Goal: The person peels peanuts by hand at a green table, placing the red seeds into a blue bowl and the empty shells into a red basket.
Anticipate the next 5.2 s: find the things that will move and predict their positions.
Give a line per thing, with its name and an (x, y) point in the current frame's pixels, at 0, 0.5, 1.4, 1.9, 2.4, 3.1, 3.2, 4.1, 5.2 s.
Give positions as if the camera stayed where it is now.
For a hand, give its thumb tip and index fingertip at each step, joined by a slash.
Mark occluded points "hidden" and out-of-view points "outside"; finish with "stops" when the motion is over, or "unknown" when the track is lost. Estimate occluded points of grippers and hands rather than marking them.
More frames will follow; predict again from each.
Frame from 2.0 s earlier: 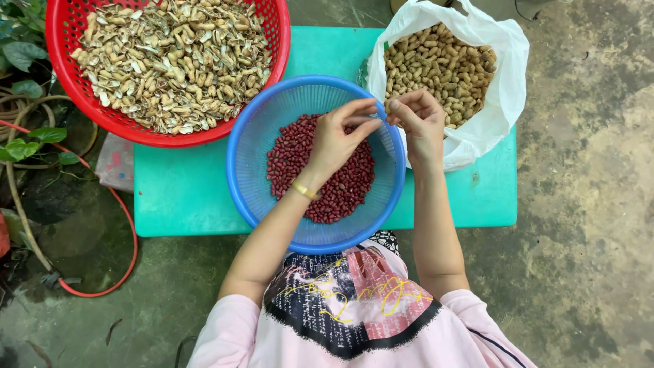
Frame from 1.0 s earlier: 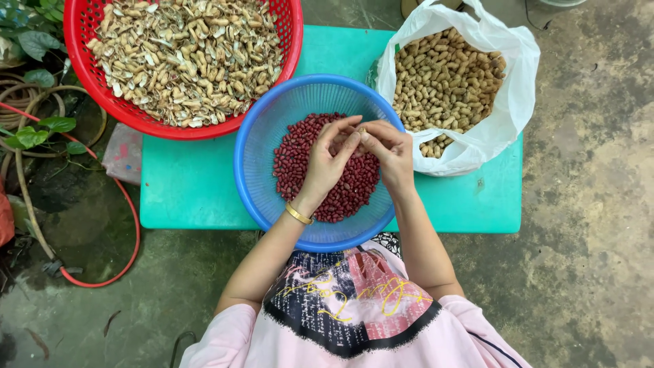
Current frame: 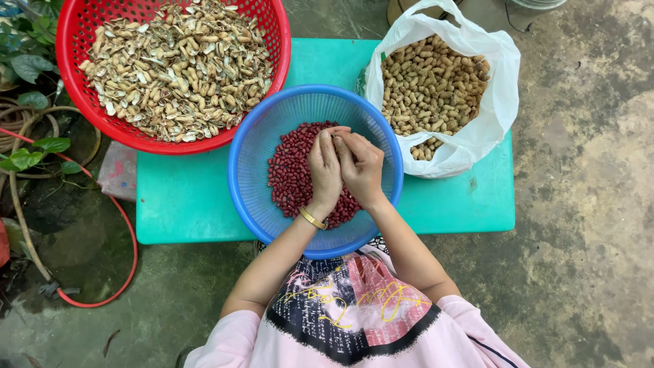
peanut pod: (332, 137) (344, 129) (339, 117) hidden hidden hidden hidden hidden hidden
left hand: (327, 133)/(346, 128) (339, 122)/(357, 113) (297, 124)/(310, 114) (307, 138)/(314, 127) (324, 146)/(333, 137) (349, 145)/(351, 138) (342, 145)/(344, 139) (340, 149)/(349, 139) (345, 139)/(352, 123)
right hand: (337, 139)/(337, 133) (350, 134)/(344, 125) (346, 115)/(337, 109) (341, 56)/(334, 53) (400, 104)/(397, 95) (362, 140)/(358, 135) (354, 146)/(350, 137) (349, 154)/(346, 149) (351, 136)/(343, 137)

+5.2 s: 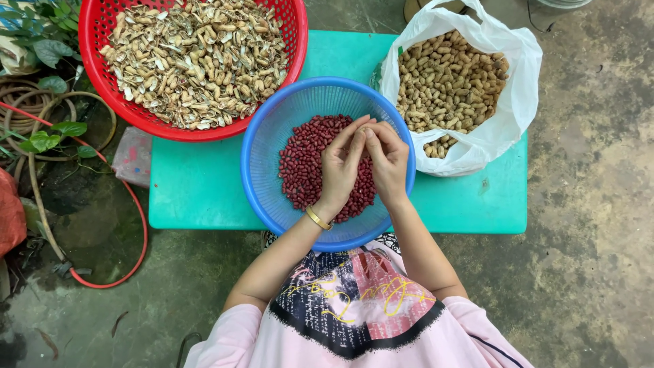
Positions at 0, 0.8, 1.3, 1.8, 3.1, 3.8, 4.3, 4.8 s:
peanut pod: (365, 130) (355, 132) (367, 133) (362, 136) (361, 145) (361, 141) (363, 137) (351, 135)
left hand: (362, 136)/(370, 120) (350, 129)/(368, 122) (355, 136)/(357, 120) (360, 142)/(360, 131) (361, 151)/(359, 141) (361, 147)/(359, 138) (351, 143)/(354, 130) (345, 138)/(354, 136)
right hand: (367, 133)/(360, 134) (358, 135)/(359, 130) (373, 132)/(367, 124) (370, 139)/(366, 129) (369, 148)/(369, 146) (370, 147)/(369, 144) (378, 132)/(370, 130) (359, 136)/(348, 143)

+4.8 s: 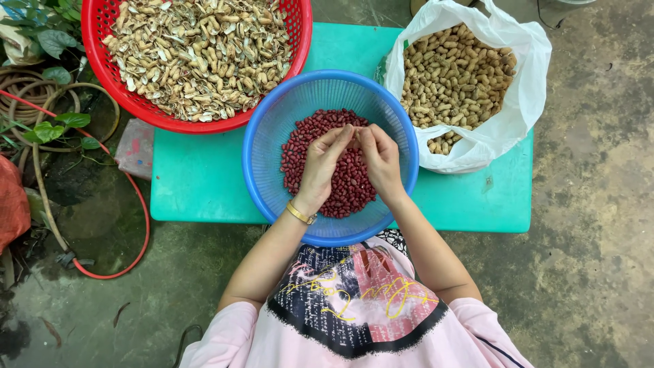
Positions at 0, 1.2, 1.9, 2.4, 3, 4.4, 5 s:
left hand: (350, 134)/(359, 132) (360, 129)/(358, 116) (334, 127)/(331, 113) (304, 142)/(305, 132) (364, 153)/(370, 147) (368, 173)/(372, 167) (365, 173)/(369, 168)
right hand: (364, 133)/(353, 139) (371, 126)/(357, 127) (358, 118)/(342, 117) (318, 26)/(304, 18) (473, 134)/(478, 126) (446, 194)/(439, 187) (445, 122)/(439, 113)

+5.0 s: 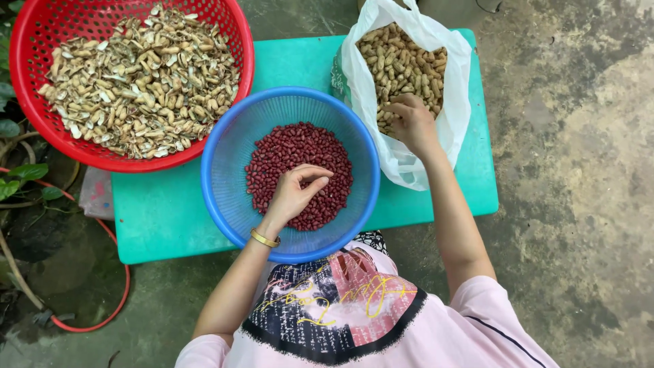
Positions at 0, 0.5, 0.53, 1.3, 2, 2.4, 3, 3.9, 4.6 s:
peanut pod: hidden (341, 155) (334, 157) (309, 166) (315, 171) (314, 171) (311, 162) (305, 161) (308, 141)
left hand: (327, 182)/(330, 176) (321, 167)/(323, 155) (320, 167)/(322, 155) (310, 169)/(310, 161) (312, 176)/(301, 154) (320, 181)/(314, 154) (308, 167)/(314, 148) (301, 157)/(313, 151) (284, 147)/(287, 133)
right hand: (395, 118)/(388, 110) (346, 156)/(345, 149) (342, 159)/(342, 151) (319, 178)/(317, 170) (321, 171)/(313, 166) (317, 173)/(314, 171) (319, 164)/(310, 162) (308, 162)/(306, 156) (315, 133)/(307, 134)

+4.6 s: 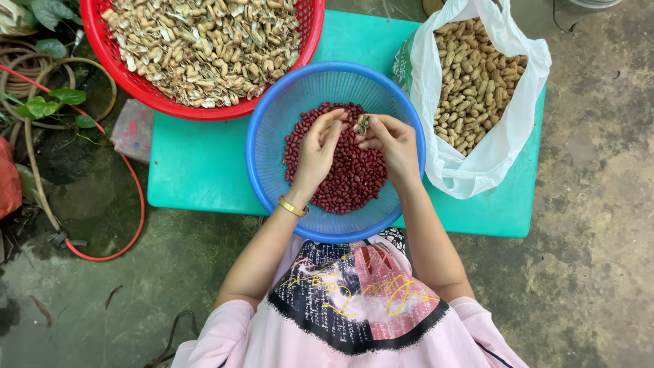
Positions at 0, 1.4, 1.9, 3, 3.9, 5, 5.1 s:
peanut pod: hidden (409, 117) (366, 137) (366, 143) (362, 149) (364, 142) (366, 136)
left hand: (338, 125)/(343, 112) (379, 141)/(383, 124) (366, 139)/(369, 130) (366, 152)/(365, 140) (365, 156)/(360, 150) (360, 149)/(367, 136) (362, 144)/(369, 129)
right hand: (372, 119)/(362, 118) (416, 124)/(420, 116) (371, 149)/(373, 141) (373, 148)/(371, 138) (372, 155)/(364, 140) (380, 151)/(373, 140) (381, 145)/(376, 135)

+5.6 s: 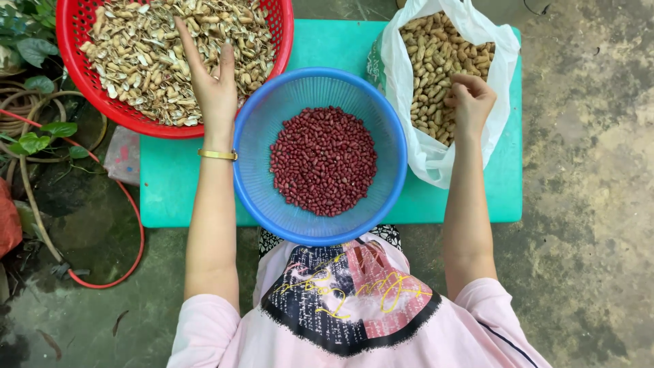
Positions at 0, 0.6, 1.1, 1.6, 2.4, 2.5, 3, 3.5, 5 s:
peanut pod: hidden (436, 69) (358, 129) (353, 138) (355, 147) (357, 149) (356, 141) (356, 135) hidden
left hand: (234, 51)/(190, 23) (331, 124)/(336, 110) (360, 135)/(362, 122) (353, 142)/(354, 132) (352, 153)/(353, 144) (350, 152)/(354, 143) (345, 151)/(353, 141) (345, 142)/(353, 133) (357, 137)/(359, 128)
right hand: (457, 85)/(452, 77) (437, 74)/(438, 70) (368, 135)/(370, 132) (361, 142)/(363, 138) (361, 153)/(359, 148) (363, 152)/(361, 147) (372, 148)/(365, 140) (388, 133)/(378, 127) (362, 144)/(365, 137)

